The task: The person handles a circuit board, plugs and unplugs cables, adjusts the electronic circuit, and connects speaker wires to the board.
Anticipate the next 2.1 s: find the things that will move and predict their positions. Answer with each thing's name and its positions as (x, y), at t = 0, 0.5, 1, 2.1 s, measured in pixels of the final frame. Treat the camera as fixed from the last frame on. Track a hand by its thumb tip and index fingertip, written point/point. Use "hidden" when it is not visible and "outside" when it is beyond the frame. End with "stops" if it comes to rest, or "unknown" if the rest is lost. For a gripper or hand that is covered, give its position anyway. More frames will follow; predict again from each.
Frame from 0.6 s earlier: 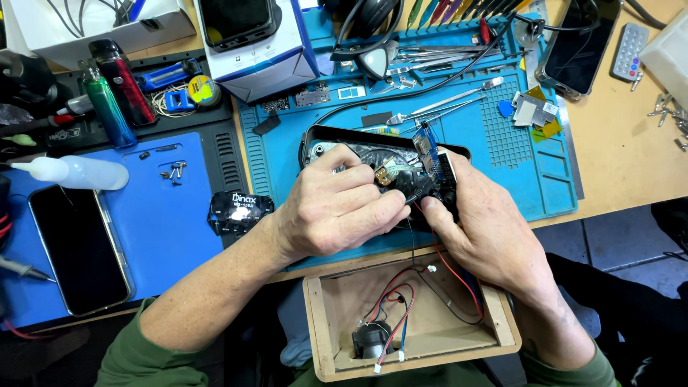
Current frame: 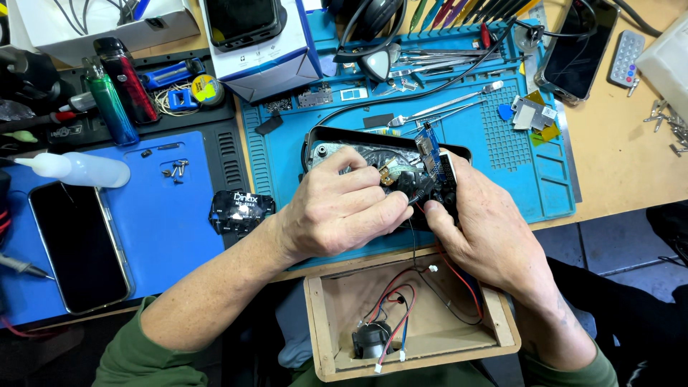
right hand: (431, 203)/(425, 156) (436, 202)/(431, 177) (430, 202)/(418, 170) (433, 201)/(421, 177)

